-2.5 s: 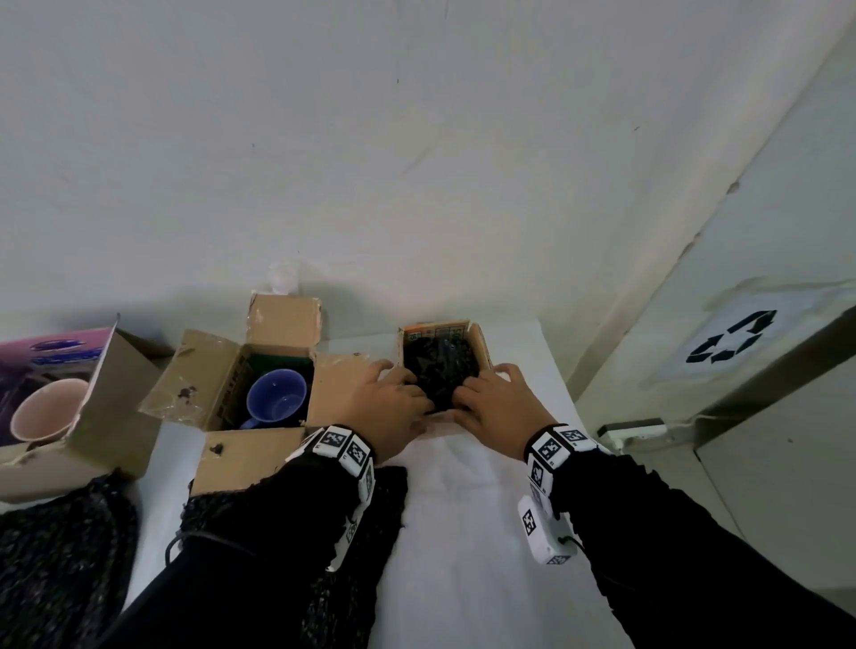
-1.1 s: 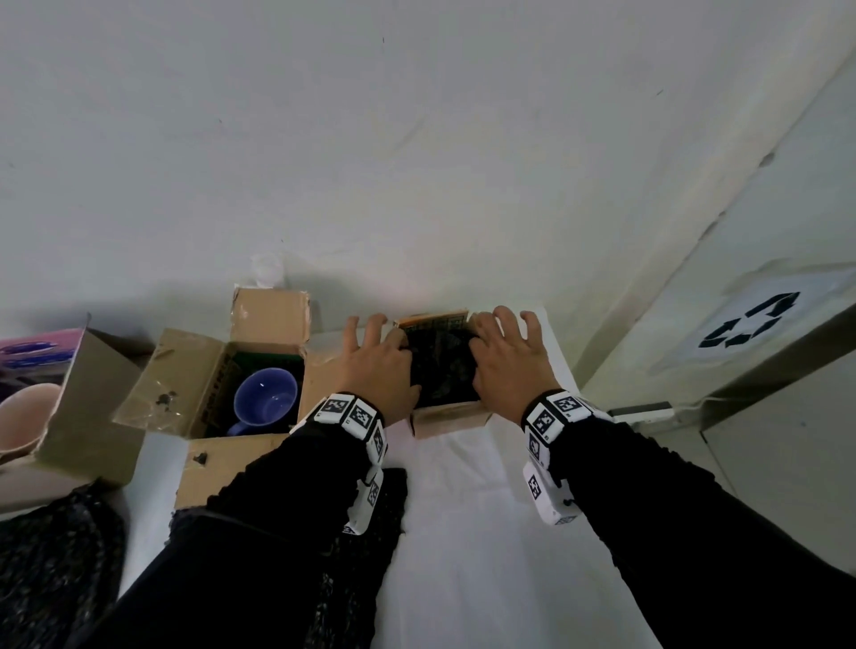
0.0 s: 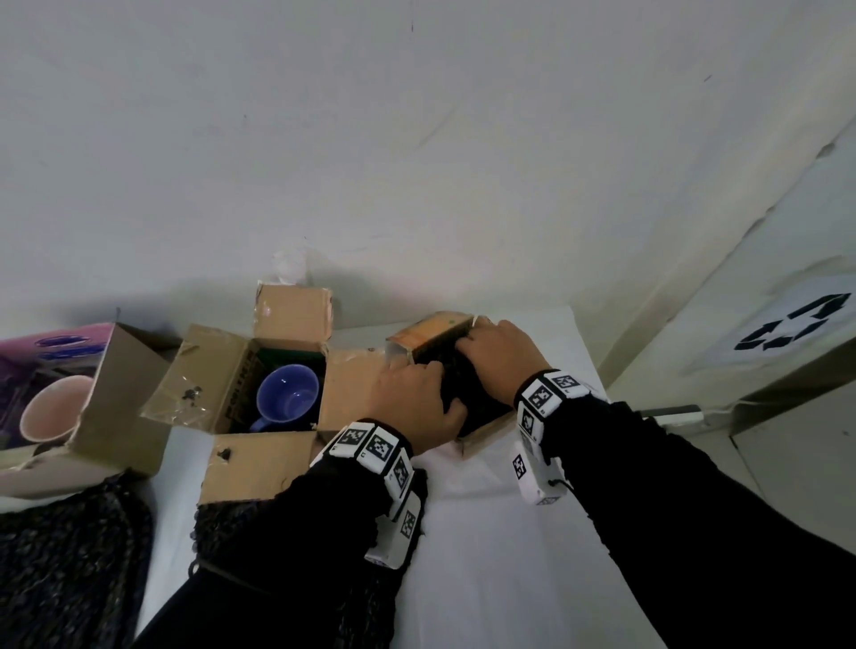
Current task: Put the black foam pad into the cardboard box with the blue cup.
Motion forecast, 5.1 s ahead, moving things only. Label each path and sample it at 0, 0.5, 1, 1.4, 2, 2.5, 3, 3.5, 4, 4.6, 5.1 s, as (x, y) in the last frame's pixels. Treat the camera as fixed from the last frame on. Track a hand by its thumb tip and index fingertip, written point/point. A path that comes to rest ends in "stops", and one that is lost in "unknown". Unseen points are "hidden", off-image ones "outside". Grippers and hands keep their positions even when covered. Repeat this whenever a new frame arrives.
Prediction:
small brown cardboard box with a lid: (455, 381) (471, 395) (468, 393) (466, 383) (485, 381) (488, 383) (492, 385) (496, 387) (498, 390) (497, 386) (485, 389)
crumpled black foam pad: (460, 381) (464, 397) (463, 396) (466, 379) (478, 377) (472, 386) (477, 395) (477, 391) (478, 393) (482, 401) (472, 389)
left hand: (457, 398)/(436, 393) (447, 417)/(446, 385) (449, 413)/(449, 377) (476, 453)/(457, 417) (479, 443)/(451, 396) (450, 399)/(445, 384) (437, 396)/(447, 382) (455, 394)/(443, 387) (456, 408)/(445, 412) (464, 407)/(449, 397) (453, 427)/(454, 400)
right hand: (468, 354)/(462, 351) (487, 401)/(482, 373) (484, 385)/(483, 374) (499, 367)/(503, 366) (482, 414)/(494, 424) (472, 377)/(457, 357) (472, 372)/(464, 365) (474, 349)/(468, 347) (481, 367)/(467, 357) (470, 383)/(454, 364) (492, 373)/(479, 359)

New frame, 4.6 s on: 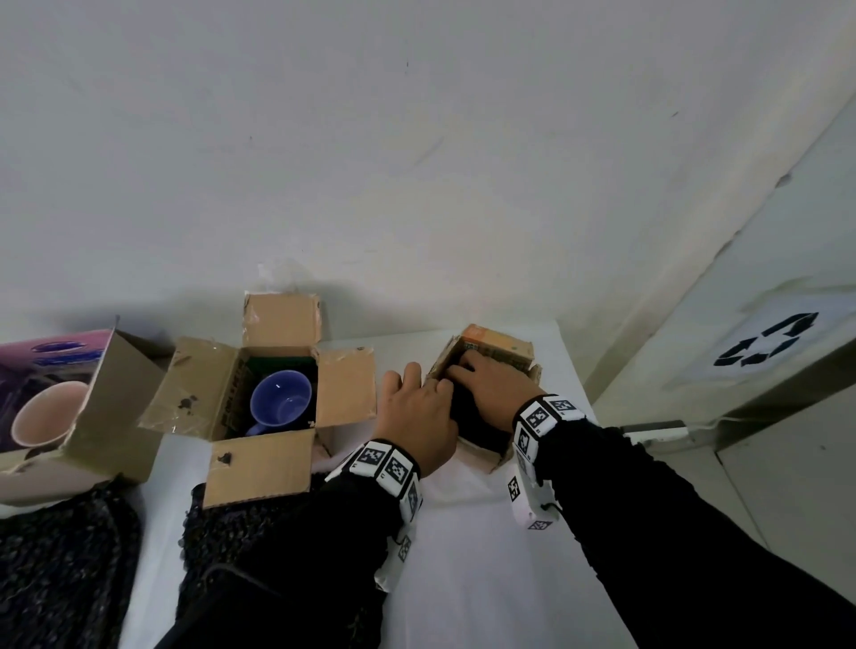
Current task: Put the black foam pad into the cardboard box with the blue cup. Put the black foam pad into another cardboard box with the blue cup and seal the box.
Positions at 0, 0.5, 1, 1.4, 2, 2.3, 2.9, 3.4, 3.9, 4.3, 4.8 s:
small brown cardboard box with a lid: (484, 396) (473, 398) (471, 399) (470, 409) (474, 415) (470, 405) (476, 418) (474, 419) (478, 419) (472, 415) (480, 394)
left hand: (452, 415)/(438, 406) (441, 435)/(443, 409) (445, 446)/(451, 418) (436, 476)/(449, 469) (446, 464)/(436, 411) (444, 462)/(433, 405) (442, 467)/(436, 414) (444, 461)/(429, 405) (450, 458)/(442, 442) (448, 463)/(444, 441) (458, 437)/(448, 415)
right hand: (459, 393)/(444, 374) (481, 384)/(468, 370) (495, 392)/(486, 380) (498, 472)/(498, 452) (503, 367)/(511, 352) (488, 328)/(495, 339) (485, 340)/(487, 334) (488, 459)/(490, 461) (501, 489)/(498, 480) (482, 473)/(506, 435) (512, 436)/(519, 415)

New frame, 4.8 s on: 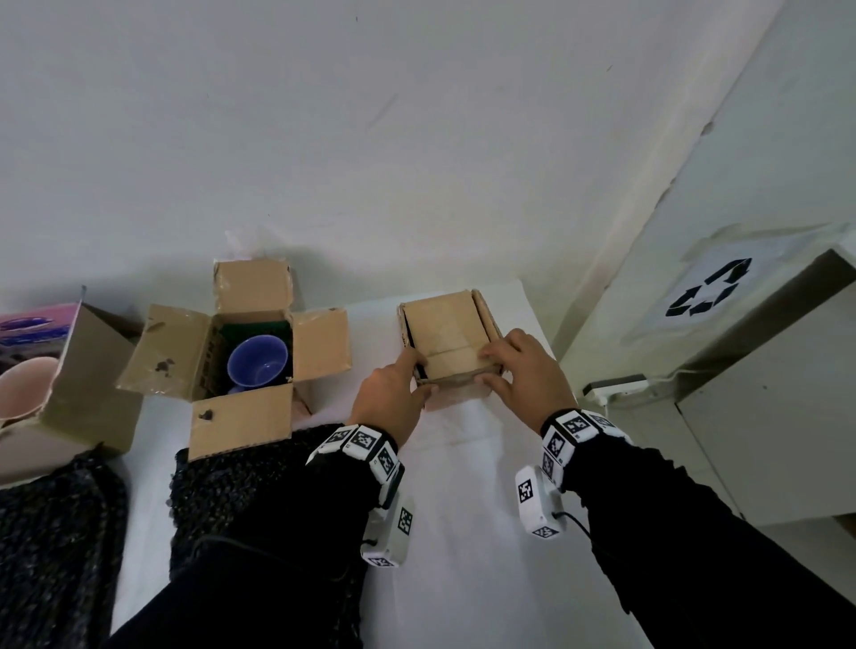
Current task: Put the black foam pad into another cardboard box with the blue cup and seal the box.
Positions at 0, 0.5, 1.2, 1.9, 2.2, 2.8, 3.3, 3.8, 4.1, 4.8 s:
black foam pad with a smooth grey side: hidden hidden (273, 507) (191, 458) (206, 415) (245, 410) (224, 438) (232, 393) (187, 315) (237, 327)
left hand: (430, 382)/(420, 364) (411, 392)/(406, 376) (247, 587)/(238, 534) (159, 464)/(170, 463) (180, 425)/(187, 408) (224, 433)/(203, 421) (193, 448)/(166, 423) (160, 389)/(158, 379) (172, 334)/(179, 300) (227, 360)/(212, 362)
right hand: (480, 379)/(485, 359) (479, 366)/(463, 349) (288, 558)/(297, 507) (225, 458)/(208, 468) (215, 433)/(241, 412) (276, 523)/(277, 475) (259, 447)/(274, 408) (308, 341)/(309, 332) (227, 312)/(278, 248) (270, 346)/(259, 327)

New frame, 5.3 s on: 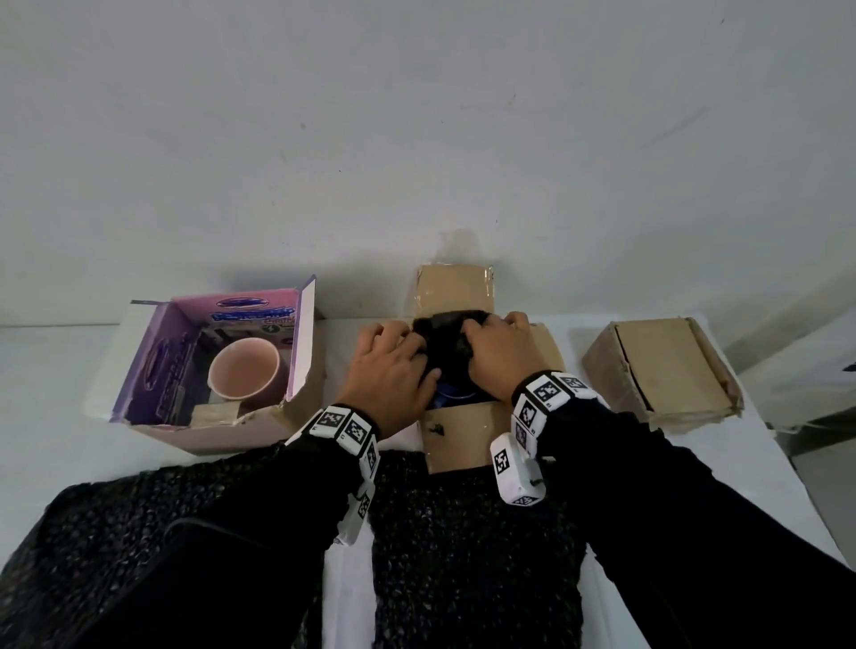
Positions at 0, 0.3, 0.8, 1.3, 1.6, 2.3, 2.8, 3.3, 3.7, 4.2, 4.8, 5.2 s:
left hand: (437, 372)/(417, 371) (458, 389)/(422, 370) (462, 410)/(427, 379) (453, 401)/(420, 381) (434, 385)/(423, 365) (444, 426)/(412, 403) (434, 380)/(423, 373) (429, 362)/(418, 361) (432, 368)/(425, 338) (438, 338)/(446, 325) (461, 354)/(425, 366) (454, 433)/(442, 408)
right hand: (475, 356)/(467, 336) (493, 336)/(472, 319) (471, 361)/(483, 355) (474, 348)/(484, 350) (482, 340)/(473, 328) (459, 374)/(444, 341) (441, 326)/(433, 324) (468, 353)/(475, 334) (469, 331)/(466, 330) (483, 343)/(478, 347) (480, 352)/(485, 351) (504, 412)/(495, 401)

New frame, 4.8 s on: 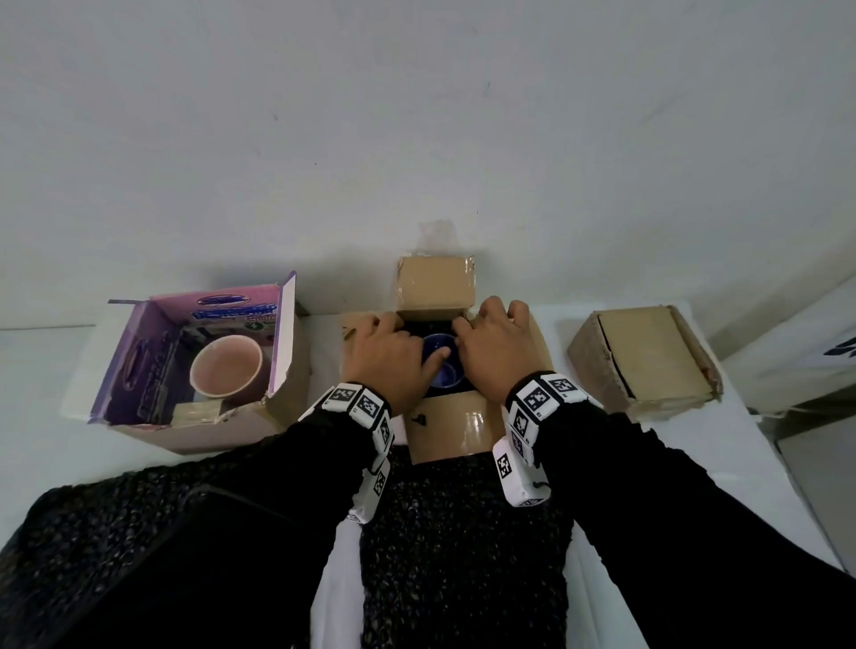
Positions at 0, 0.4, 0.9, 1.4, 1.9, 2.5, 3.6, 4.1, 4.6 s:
black textured foam pad: (464, 549) (464, 549) (463, 556) (471, 520) (452, 440) (463, 399) (452, 334) (439, 374) (439, 386)
left hand: (445, 346)/(410, 359) (438, 424)/(426, 400) (449, 573)/(429, 512) (438, 522)/(406, 482) (413, 457)/(401, 387) (450, 485)/(440, 397) (426, 348)/(413, 331) (411, 380)/(430, 363) (430, 386)/(433, 379)
right hand: (464, 344)/(470, 343) (487, 403)/(479, 392) (486, 558)/(496, 510) (520, 487)/(538, 487) (456, 524)/(468, 470) (460, 494)/(468, 426) (496, 339)/(490, 318) (472, 374)/(454, 358) (460, 381)/(473, 391)

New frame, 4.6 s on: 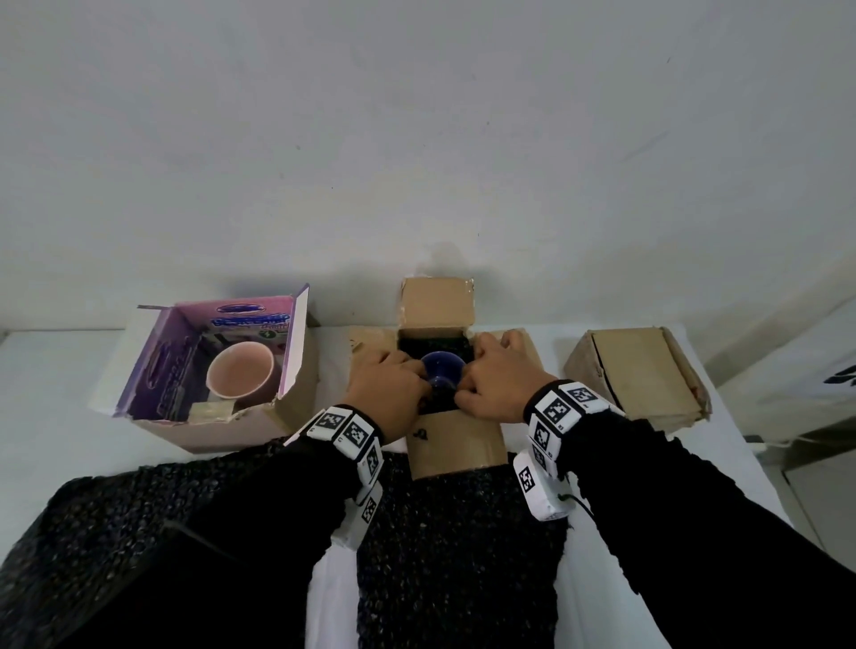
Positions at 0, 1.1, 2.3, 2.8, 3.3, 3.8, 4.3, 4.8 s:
black textured foam pad: (439, 397) (450, 402) (421, 398) (438, 403) hidden hidden hidden hidden
black textured foam pad: (457, 558) (457, 558) (457, 558) (457, 558) (457, 558) (451, 634) (455, 625) (462, 593)
brown cardboard box with four flaps: (443, 379) (436, 381) (436, 381) (437, 379) (435, 393) (433, 402) stops
left hand: (428, 396)/(432, 389) (421, 428)/(407, 414) (402, 437)/(397, 414) (404, 434)/(409, 415) (415, 448)/(421, 412) (415, 550)/(399, 505) (410, 505)/(389, 538) (395, 495)/(386, 489)
right hand: (456, 391)/(470, 402) (488, 402)/(483, 399) (432, 391)/(406, 377) (462, 433)/(462, 409) (475, 473)/(471, 451) (472, 554)/(479, 538) (488, 492)/(493, 498) (527, 456)/(535, 452)

